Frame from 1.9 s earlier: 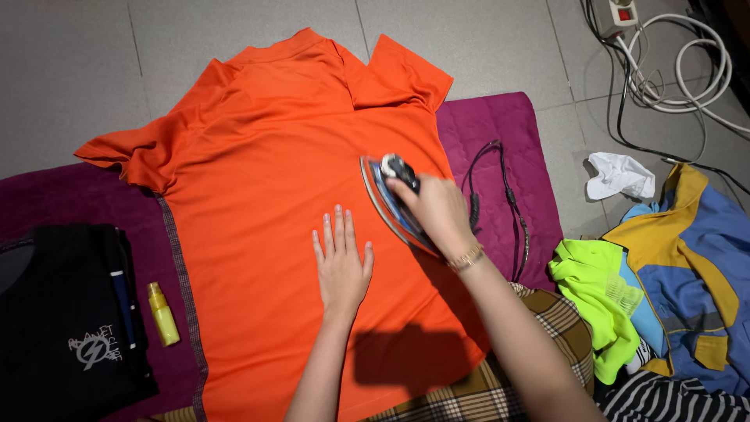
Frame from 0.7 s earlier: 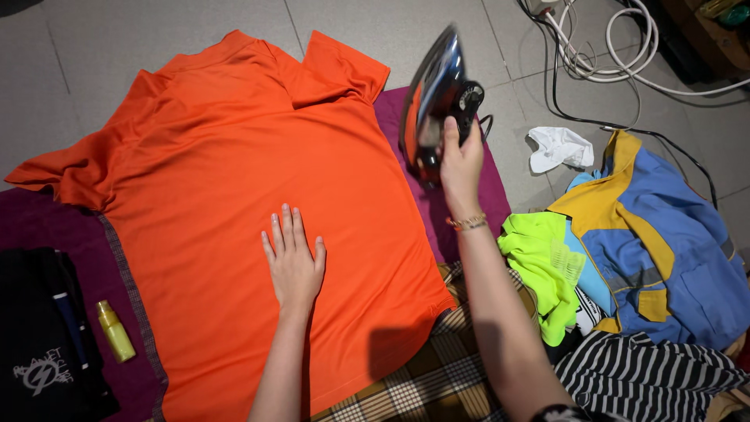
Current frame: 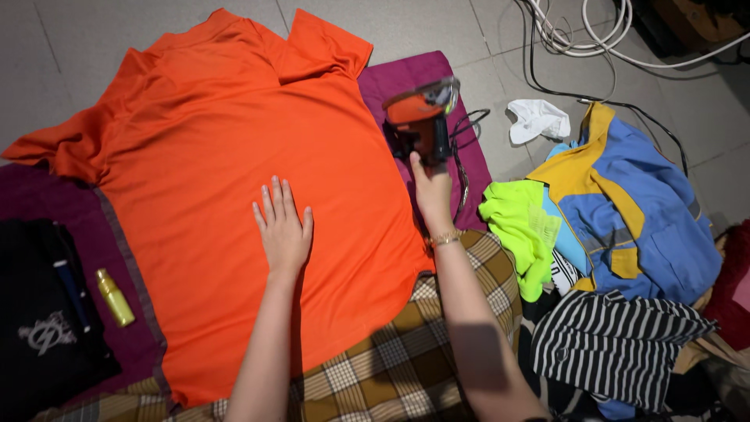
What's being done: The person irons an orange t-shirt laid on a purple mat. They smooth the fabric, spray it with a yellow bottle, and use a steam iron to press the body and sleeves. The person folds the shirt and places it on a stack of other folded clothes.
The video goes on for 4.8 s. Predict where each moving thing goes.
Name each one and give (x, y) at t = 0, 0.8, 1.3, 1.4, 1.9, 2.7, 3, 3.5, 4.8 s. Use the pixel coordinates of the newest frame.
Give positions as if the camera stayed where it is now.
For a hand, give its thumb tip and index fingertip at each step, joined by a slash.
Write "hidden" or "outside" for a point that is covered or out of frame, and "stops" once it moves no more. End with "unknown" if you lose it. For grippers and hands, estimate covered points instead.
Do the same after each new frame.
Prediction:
orange t-shirt: (252, 199) (237, 211) (247, 215) (248, 218) (253, 253) (261, 277) (261, 277) (261, 277) (254, 286)
black and blue iron: (421, 121) (397, 133) stops
left hand: (307, 209)/(282, 182) (202, 299)/(155, 289) (150, 302)/(143, 307) (135, 314)/(133, 320) (122, 401)/(113, 394) outside (224, 330)/(179, 317) (246, 305)/(206, 280) (288, 208)/(265, 176)
right hand: (414, 157)/(419, 153) (338, 233)/(349, 226) (366, 208)/(376, 204) (380, 208)/(386, 205) (400, 271)/(414, 243) (394, 301)/(410, 280) (346, 274)/(364, 232) (341, 212)/(342, 196) (305, 184)/(313, 153)

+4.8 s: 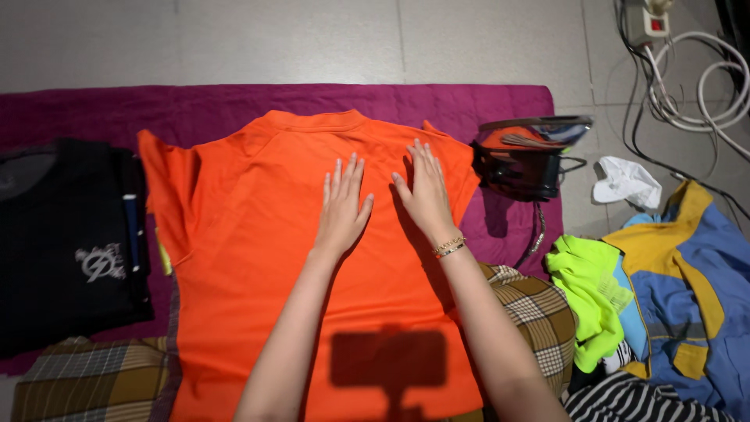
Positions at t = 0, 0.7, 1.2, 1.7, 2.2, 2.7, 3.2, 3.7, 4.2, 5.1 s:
orange t-shirt: (319, 264) (337, 267) (324, 270) (311, 268) (308, 266) (318, 261) (321, 263) (320, 274) stops
small yellow spray bottle: (164, 257) (157, 245) (152, 237) (170, 216) (179, 216) (187, 216) (182, 217) (197, 221) (224, 231) (311, 335)
left hand: (371, 195)/(359, 159) (187, 213)/(165, 188) (163, 234)/(150, 229) (201, 220)/(167, 200) (161, 238)/(137, 211) (192, 231)/(170, 199) (190, 231)/(166, 196) (222, 233)/(186, 200) (239, 230)/(230, 206) (292, 300)/(324, 287)
right hand: (393, 176)/(409, 147) (221, 183)/(228, 170) (216, 184)/(223, 176) (197, 193)/(191, 178) (227, 165)/(228, 138) (185, 177)/(168, 161) (255, 166)/(252, 138) (259, 226)/(258, 183) (332, 230)/(341, 204) (315, 309)/(292, 304)

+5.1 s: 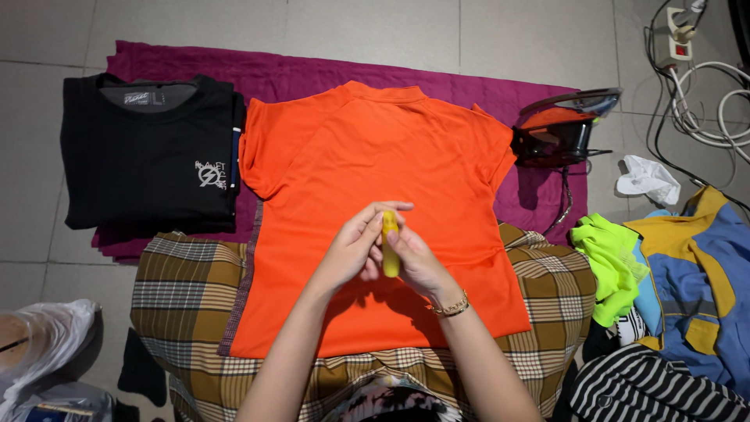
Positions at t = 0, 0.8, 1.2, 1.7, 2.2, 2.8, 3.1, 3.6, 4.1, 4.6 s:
small yellow spray bottle: (390, 245) hidden hidden hidden hidden hidden (505, 186) (422, 217) (278, 193) (255, 205)
left hand: (379, 215)/(402, 213) (268, 196)/(250, 175) (279, 198)/(264, 174) (310, 204)/(298, 177) (349, 202)/(339, 175) (403, 207)/(398, 180) (410, 212)/(406, 185) (415, 230)/(414, 202) (282, 208)/(272, 188) (265, 223)/(249, 213)
right hand: (392, 229)/(370, 227) (280, 155)/(299, 188) (330, 133)/(337, 167) (358, 178)/(366, 208) (434, 174)/(434, 203) (484, 146)/(476, 176) (518, 169)/(503, 197) (428, 210)/(417, 204) (342, 205)/(331, 201) (332, 210)/(324, 209)

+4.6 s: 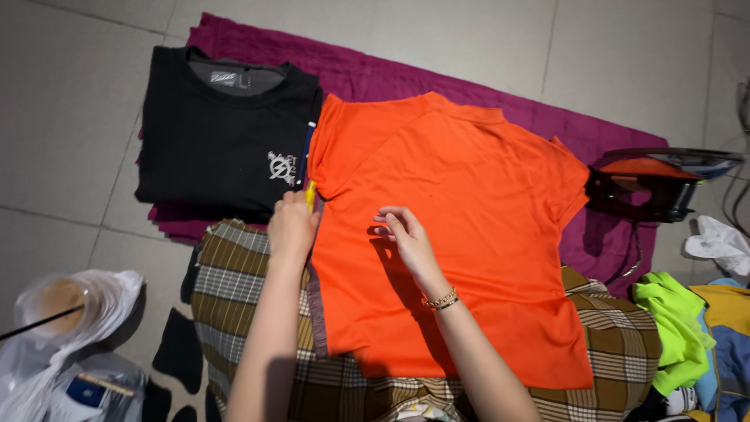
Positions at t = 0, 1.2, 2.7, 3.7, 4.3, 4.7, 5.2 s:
black and blue iron: (650, 183) (637, 181) (532, 187) (521, 198) (523, 212) (537, 205) (526, 227)
left hand: (317, 216)/(304, 203) (554, 233)/(550, 220) (450, 209)/(441, 178) (451, 211)/(443, 178) (450, 207)/(444, 178) stops
right hand: (392, 215)/(381, 213) (596, 208)/(598, 204) (531, 170)/(538, 189) (515, 190)/(522, 199) (514, 202)/(521, 211) (532, 190)/(543, 208) (516, 222)/(530, 222)

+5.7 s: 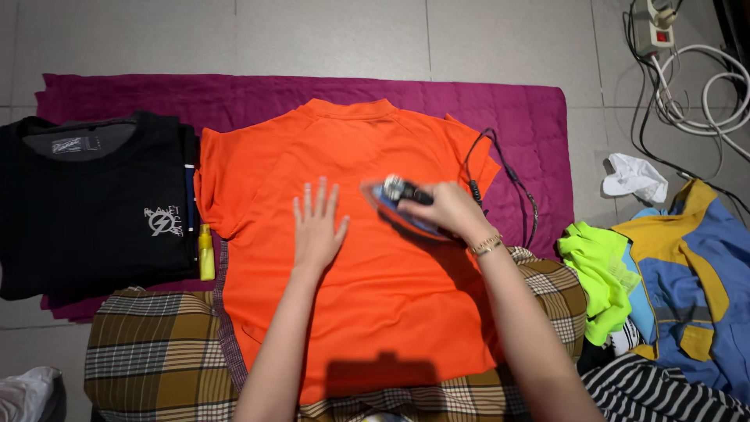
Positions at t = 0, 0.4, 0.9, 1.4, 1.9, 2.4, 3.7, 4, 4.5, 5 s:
black and blue iron: (407, 206) (406, 180) (393, 197) (390, 205) (391, 170) (404, 211) (362, 233) (355, 230) (346, 220) (330, 234)
left hand: (346, 217)/(333, 185) (326, 217)/(314, 188) (327, 215)/(315, 185) (328, 215)/(315, 185) (326, 215)/(313, 184) (327, 215)/(313, 184) (276, 254)/(258, 223) (274, 250)/(256, 222) (269, 248)/(252, 220) (245, 244)/(226, 221)
right hand: (402, 208)/(416, 198) (398, 161)/(425, 176) (386, 190)/(406, 183) (383, 202)/(402, 198) (379, 157)/(405, 173) (396, 198)/(419, 203) (350, 231)/(381, 217) (340, 231)/(374, 224) (329, 209)/(366, 212) (316, 232)/(351, 221)

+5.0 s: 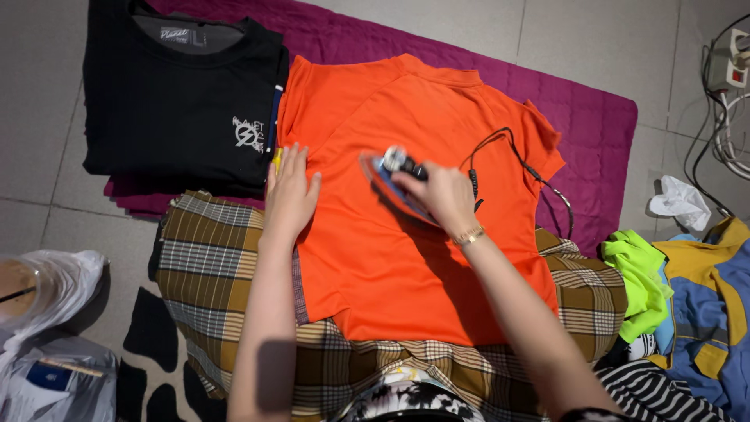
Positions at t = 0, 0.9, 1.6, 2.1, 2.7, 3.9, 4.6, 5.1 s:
black and blue iron: (402, 184) (373, 179) (358, 182) (347, 191) (345, 185) (366, 177) (362, 168) (370, 190)
left hand: (317, 174)/(302, 147) (279, 158)/(265, 138) (279, 157)/(265, 137) (279, 158)/(264, 137) (280, 157)/(267, 137) (298, 161)/(285, 139) stops
right hand: (393, 178)/(423, 177) (361, 178)/(385, 166) (348, 181)/(372, 171) (339, 196)/(355, 170) (335, 192)/(347, 166) (361, 176)/(379, 159) (352, 163)/(382, 163) (365, 191)/(385, 172)

